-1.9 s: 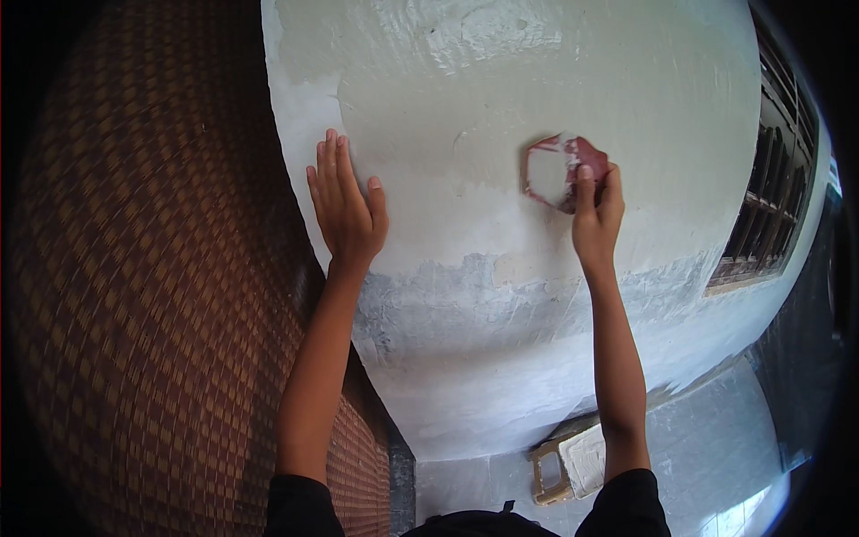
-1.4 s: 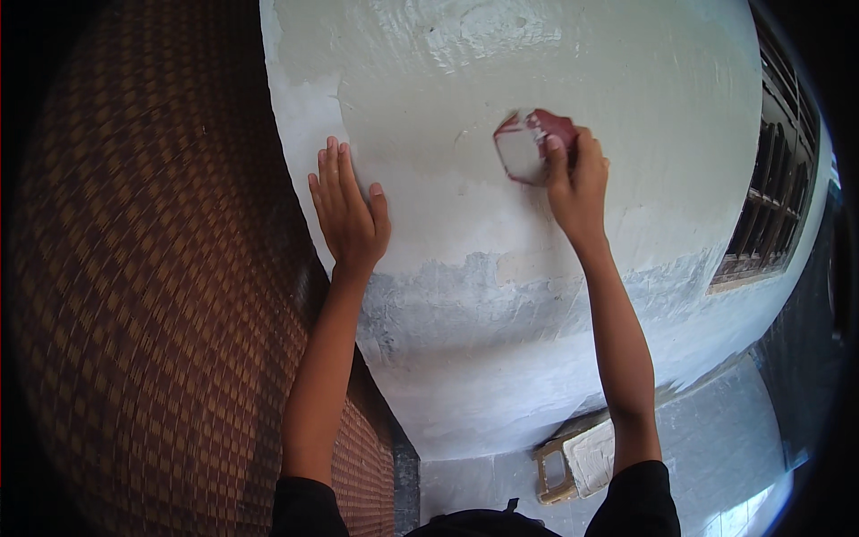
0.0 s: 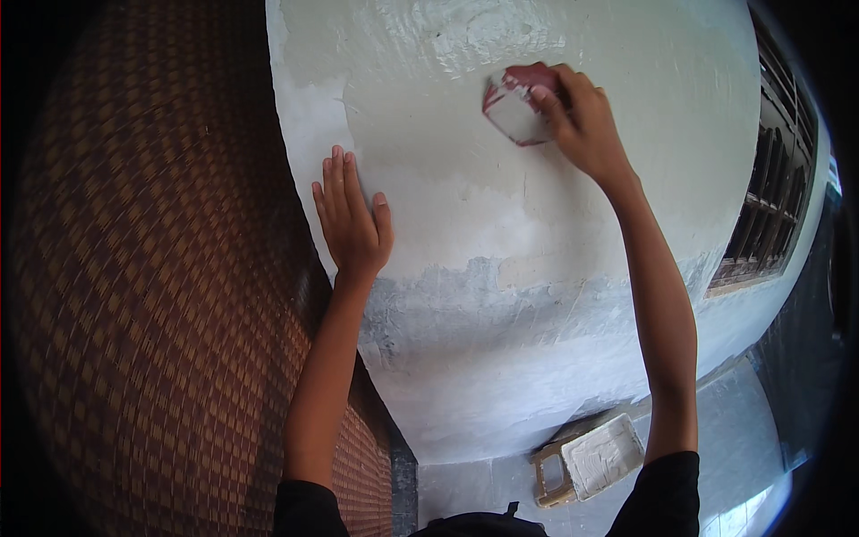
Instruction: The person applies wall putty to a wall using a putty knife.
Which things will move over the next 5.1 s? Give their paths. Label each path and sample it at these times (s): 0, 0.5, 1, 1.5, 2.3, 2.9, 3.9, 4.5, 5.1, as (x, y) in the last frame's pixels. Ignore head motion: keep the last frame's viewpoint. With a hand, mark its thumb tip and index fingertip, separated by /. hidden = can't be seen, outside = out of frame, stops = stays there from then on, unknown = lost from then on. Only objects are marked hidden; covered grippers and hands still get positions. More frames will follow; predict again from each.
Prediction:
red plastic putty scraper: (522, 102) (529, 92) (522, 50) (508, 91) (542, 88) (555, 86) (494, 121) (512, 113) (533, 114)
right hand: (540, 88)/(545, 80) (536, 90)/(539, 79) (528, 46)/(529, 31) (521, 76)/(522, 64) (552, 82)/(557, 74) (563, 82)/(566, 78) (516, 99)/(520, 87) (538, 95)/(544, 89) (553, 108)/(555, 103)

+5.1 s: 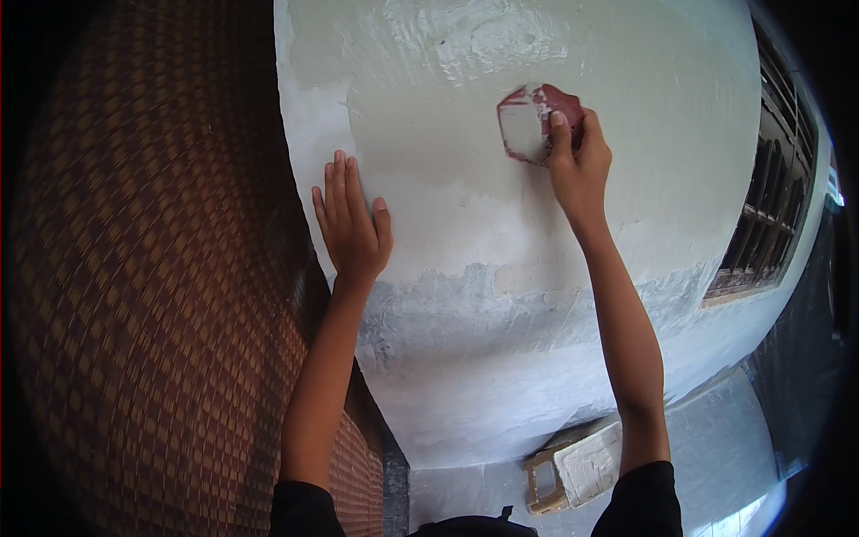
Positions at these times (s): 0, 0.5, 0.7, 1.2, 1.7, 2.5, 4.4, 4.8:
red plastic putty scraper: (537, 124) (538, 124) (526, 134) (573, 119) (634, 120) (507, 172) (639, 112) (506, 158)
right hand: (556, 118)/(559, 113) (555, 118)/(560, 114) (550, 124)/(555, 117) (580, 120)/(578, 117) (643, 115)/(636, 119) (529, 171)/(533, 156) (648, 116)/(646, 116) (521, 159)/(524, 141)

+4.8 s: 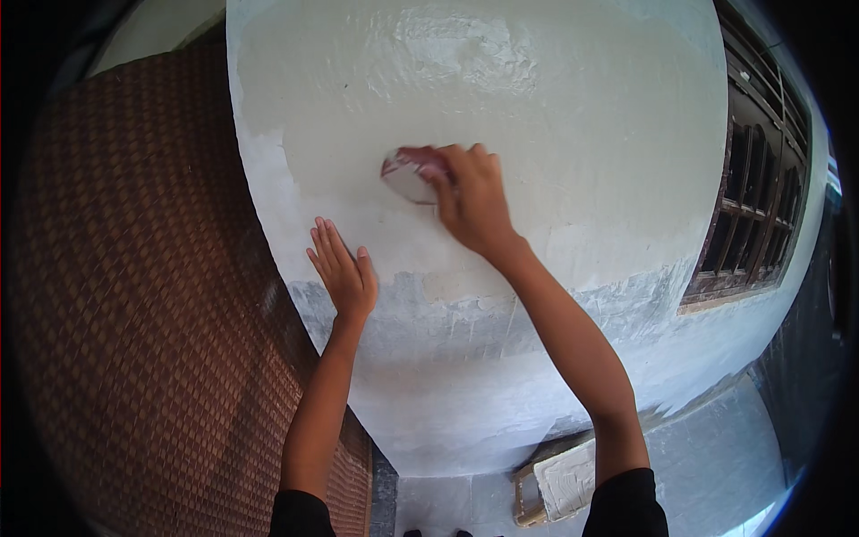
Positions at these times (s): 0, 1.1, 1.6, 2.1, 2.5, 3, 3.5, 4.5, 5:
red plastic putty scraper: (415, 173) (574, 367) (593, 468) (564, 476) (545, 482) (565, 513) (562, 505) (579, 498) (589, 492)
left hand: (360, 250)/(325, 222) (448, 417)/(438, 397) (522, 496)/(517, 487) (536, 512)/(526, 505) (536, 508)/(533, 499) (538, 507)/(535, 499) (540, 506)/(536, 498) stops
right hand: (430, 172)/(432, 156) (590, 361)/(582, 358) (599, 465)/(598, 463) (570, 477)/(568, 474) (553, 480)/(548, 480) (575, 511)/(567, 510) (565, 501)/(558, 499) (577, 493)/(568, 492) (583, 487)/(578, 486)

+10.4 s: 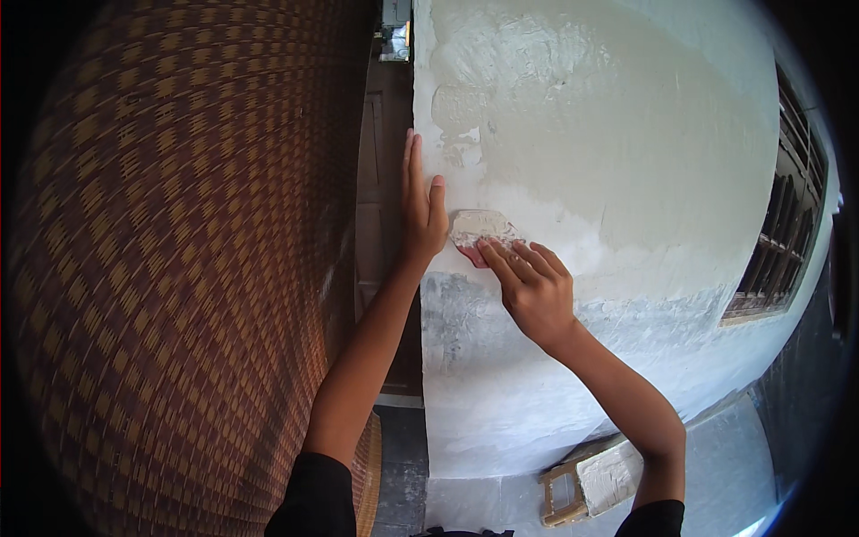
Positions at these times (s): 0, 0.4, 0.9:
red plastic putty scraper: (485, 238) (508, 168) (485, 84)
right hand: (503, 267)/(489, 243) (522, 169)/(529, 157) (502, 74)/(522, 69)

